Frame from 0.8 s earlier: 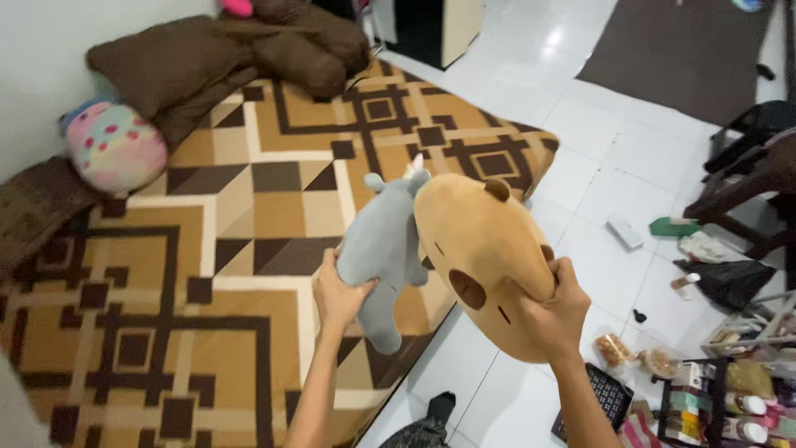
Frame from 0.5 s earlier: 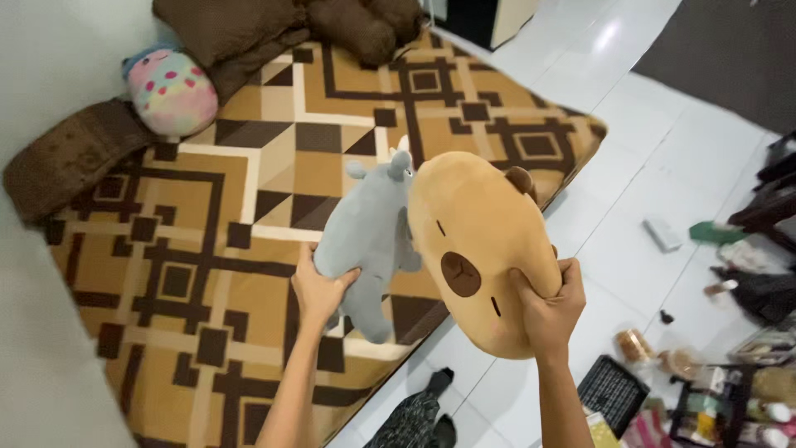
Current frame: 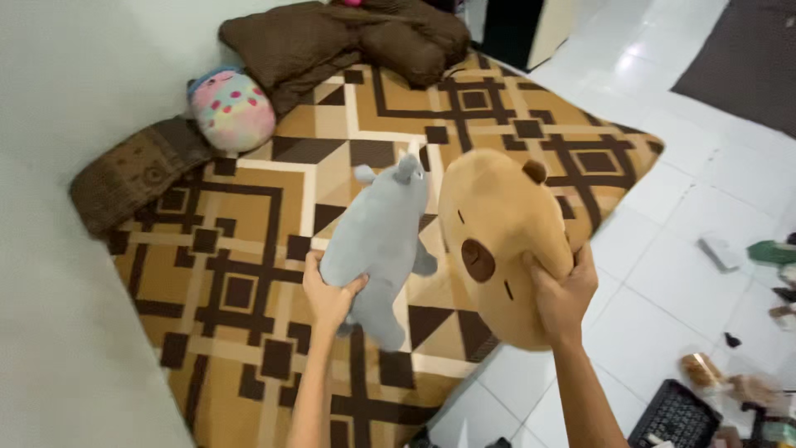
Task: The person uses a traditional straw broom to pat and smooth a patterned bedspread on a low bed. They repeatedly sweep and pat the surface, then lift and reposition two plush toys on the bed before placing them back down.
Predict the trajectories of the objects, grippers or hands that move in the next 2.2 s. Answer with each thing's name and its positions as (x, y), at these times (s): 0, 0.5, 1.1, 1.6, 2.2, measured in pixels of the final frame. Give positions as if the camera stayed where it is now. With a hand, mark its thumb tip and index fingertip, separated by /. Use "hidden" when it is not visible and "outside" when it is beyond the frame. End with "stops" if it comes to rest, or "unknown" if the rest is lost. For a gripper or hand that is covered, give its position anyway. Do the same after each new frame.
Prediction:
gray-blue rhino plush: (377, 239) (269, 184) (268, 147) (296, 184) (297, 211)
tan capybara plush: (502, 244) (384, 162) (340, 123) (382, 179) (375, 157)
left hand: (364, 274)/(329, 257) (267, 221)/(232, 214) (274, 166)/(253, 169) (307, 194)/(284, 198) (302, 234)/(285, 239)
right hand: (526, 252)/(549, 256) (406, 166)/(426, 164) (344, 123)/(355, 114) (393, 177)/(400, 177) (390, 157)/(405, 147)

